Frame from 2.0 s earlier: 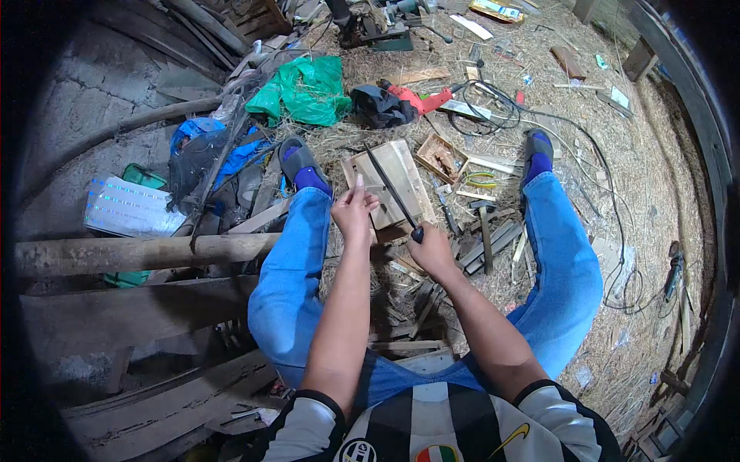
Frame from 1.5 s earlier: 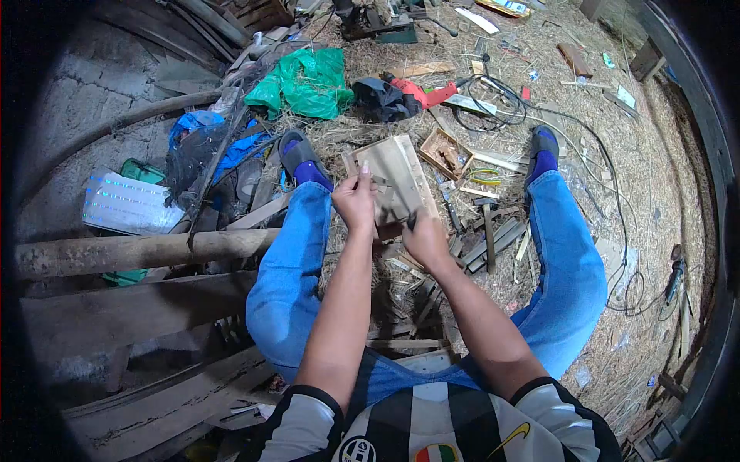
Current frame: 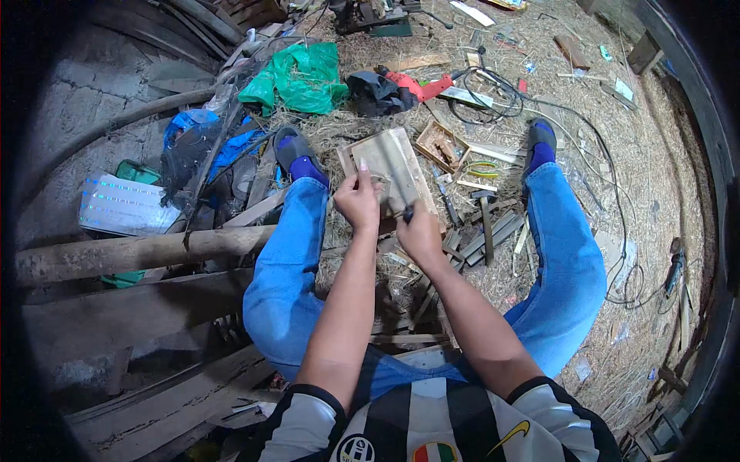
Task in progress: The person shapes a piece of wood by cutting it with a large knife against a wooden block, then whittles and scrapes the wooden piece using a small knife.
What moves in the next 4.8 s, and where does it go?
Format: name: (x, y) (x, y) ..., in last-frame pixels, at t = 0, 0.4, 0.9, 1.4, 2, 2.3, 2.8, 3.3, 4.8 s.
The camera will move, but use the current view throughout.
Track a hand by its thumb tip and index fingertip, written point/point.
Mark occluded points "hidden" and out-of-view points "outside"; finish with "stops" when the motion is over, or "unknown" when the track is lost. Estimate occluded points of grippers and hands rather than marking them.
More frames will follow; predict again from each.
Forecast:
large black-handled knife: (394, 179) (395, 134) (382, 146) (395, 160) (381, 165) (379, 172) (380, 174) (380, 178) (395, 161)

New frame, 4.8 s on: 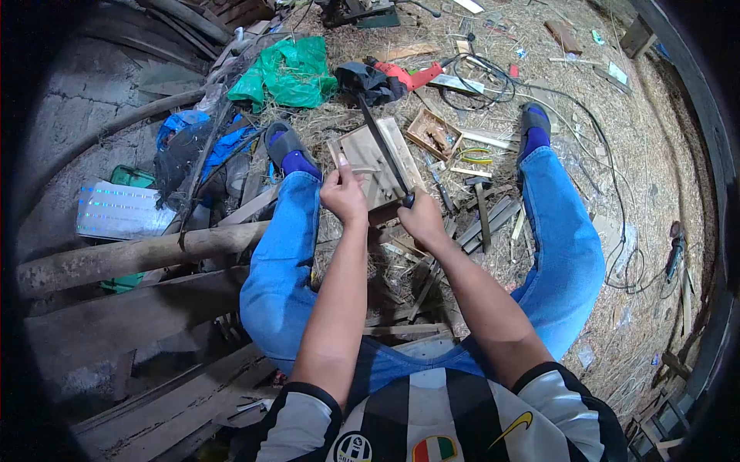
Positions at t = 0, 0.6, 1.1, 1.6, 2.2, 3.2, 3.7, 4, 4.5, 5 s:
large black-handled knife: (385, 150) (373, 136) (383, 167) (390, 178) (384, 148) (406, 157) (402, 169) (392, 182) (397, 178) (407, 168)
small flat wooden stick: (363, 171) (367, 170) (371, 175) (372, 179) (381, 189) (387, 188) (386, 188) (382, 189) stops
left hand: (343, 161)/(354, 171) (352, 157)/(359, 169) (358, 159)/(367, 172) (357, 164)/(373, 171) (370, 175)/(380, 181) (370, 176)/(377, 180) (370, 177)/(376, 181) (368, 179)/(374, 181) (355, 184)/(370, 188) (368, 192)/(368, 193)
right hand: (404, 210)/(406, 202) (398, 203)/(405, 195) (407, 218)/(408, 208) (413, 230)/(419, 219) (411, 219)/(416, 208) (415, 220)/(417, 212) (416, 227)/(419, 217) (413, 228)/(421, 217) (407, 228)/(416, 219) (426, 223)/(427, 217)

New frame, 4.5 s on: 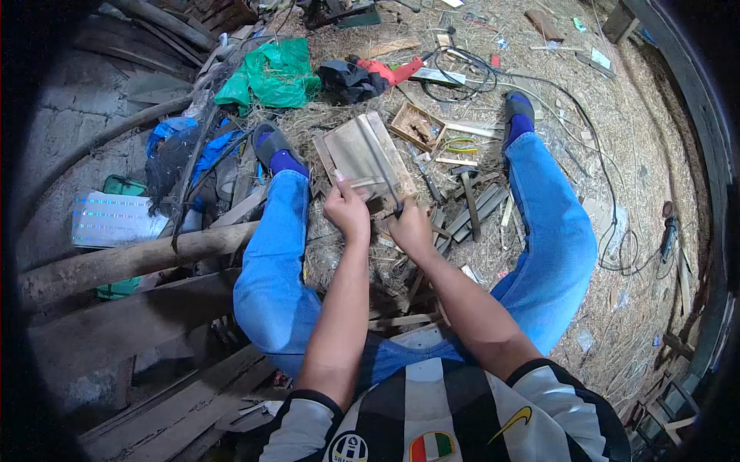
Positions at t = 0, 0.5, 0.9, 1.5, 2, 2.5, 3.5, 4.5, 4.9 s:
large black-handled knife: (380, 169) (390, 159) (377, 180) (368, 183) (369, 186) (390, 230) (370, 259) (418, 151) (412, 161)
small flat wooden stick: (361, 182) (366, 184) (365, 189) (376, 212) (378, 208) (403, 255) (386, 275) (355, 305) (352, 292)
left hand: (340, 176)/(355, 179) (352, 183)/(353, 185) (357, 185)/(359, 195) (380, 200)/(387, 208) (384, 200)/(393, 205) (406, 247)/(414, 256) (389, 269)/(398, 275) (332, 307)/(369, 310) (331, 295)/(366, 295)
right hand: (393, 217)/(402, 207) (412, 212)/(413, 206) (406, 221)/(413, 209) (417, 214)/(418, 205) (428, 208)/(431, 195) (458, 232)/(457, 221) (438, 256)/(439, 239) (472, 204)/(473, 189) (465, 207)/(469, 194)

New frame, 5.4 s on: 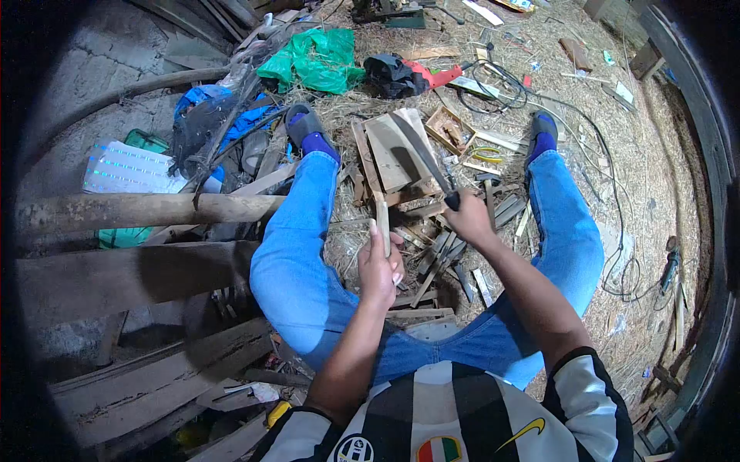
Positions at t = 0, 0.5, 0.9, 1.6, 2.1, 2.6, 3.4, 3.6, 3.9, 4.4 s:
large black-handled knife: (424, 156) (456, 148) (470, 176) (482, 176) (456, 155) (474, 145) stops
small flat wooden stick: (383, 225) (379, 217) (381, 217) (389, 214) (394, 216) (393, 212) (387, 212) (375, 216) (333, 233) (280, 316)
small knife: (453, 182) (453, 182) (453, 182) (453, 182) (453, 182) (453, 182) (472, 182) (478, 182) (451, 153) (310, 222)
left hand: (374, 228)/(400, 237) (368, 214)/(392, 214) (371, 213)/(392, 210) (380, 209)/(400, 207) (385, 210)/(406, 210) (382, 207)/(402, 204) (372, 205)/(396, 204) (362, 210)/(385, 203) (323, 235)/(342, 226) (270, 306)/(288, 297)
right hand: (448, 207)/(458, 200) (453, 192)/(461, 188) (462, 210)/(471, 212) (467, 210)/(479, 210) (458, 189)/(468, 185) (450, 184)/(458, 177) (459, 183)/(467, 180) (468, 181)/(475, 182) (429, 173)/(425, 182) (258, 302)/(267, 271)

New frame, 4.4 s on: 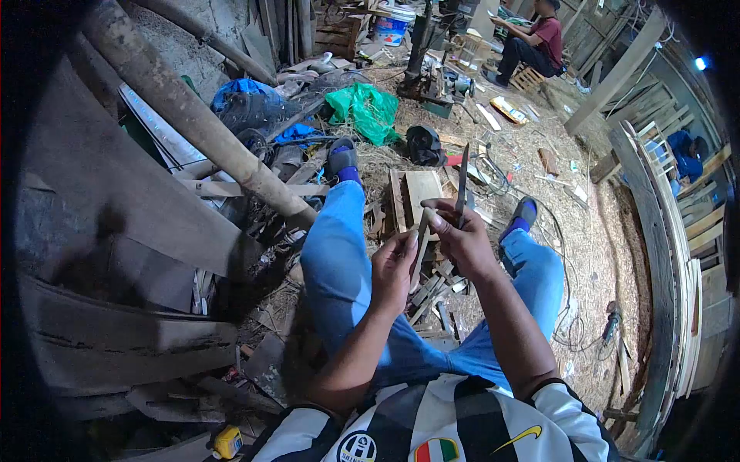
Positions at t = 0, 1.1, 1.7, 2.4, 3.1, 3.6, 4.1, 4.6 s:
small flat wooden stick: (420, 245) (435, 280) (464, 282) (434, 223) (387, 210) (385, 205) (370, 208) (404, 184)
small knife: (462, 187) (485, 237) (475, 264) (428, 228) (371, 238) (370, 227) (376, 219) (388, 204)
left hand: (413, 236)/(421, 236) (443, 281)/(436, 265) (467, 283)/(471, 281) (440, 237)/(447, 245) (395, 229)/(405, 227) (387, 218)/(399, 224) (382, 226)/(388, 233) (434, 211)/(418, 214)
right hand: (432, 217)/(428, 206) (483, 280)/(479, 280) (489, 309)/(485, 307) (483, 236)/(483, 230) (408, 216)/(416, 203) (407, 202)/(407, 194) (415, 217)/(420, 204) (433, 192)/(437, 181)

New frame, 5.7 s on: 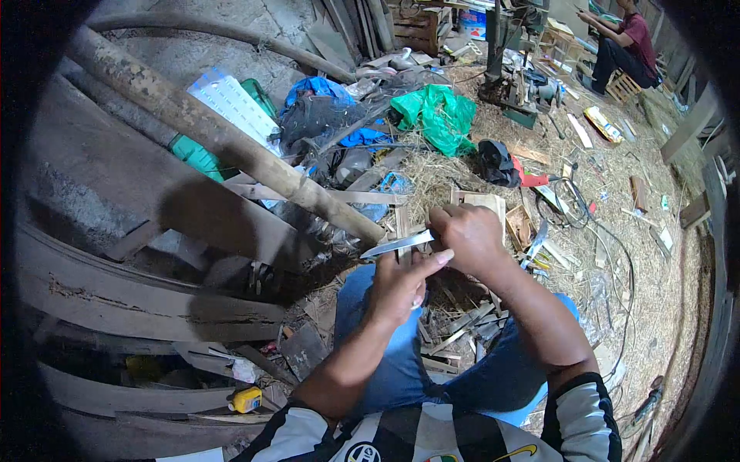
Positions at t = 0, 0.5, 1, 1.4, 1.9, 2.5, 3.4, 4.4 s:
small knife: (404, 243) (399, 247) (409, 242) (405, 247) (413, 239) (401, 250) (402, 241) (397, 257)
left hand: (446, 258)/(427, 252) (441, 263)/(424, 262) (436, 271)/(424, 262) (431, 271)/(421, 264) (436, 274)/(424, 263) (435, 277)/(422, 266) (432, 279)/(421, 273) (439, 282)/(419, 274)
right hand: (438, 236)/(446, 226) (433, 238)/(440, 231) (443, 221)/(448, 221) (442, 237)/(446, 237) (446, 225)/(450, 224) (437, 241)/(442, 238) (439, 237)/(442, 235) (430, 252)/(439, 248)

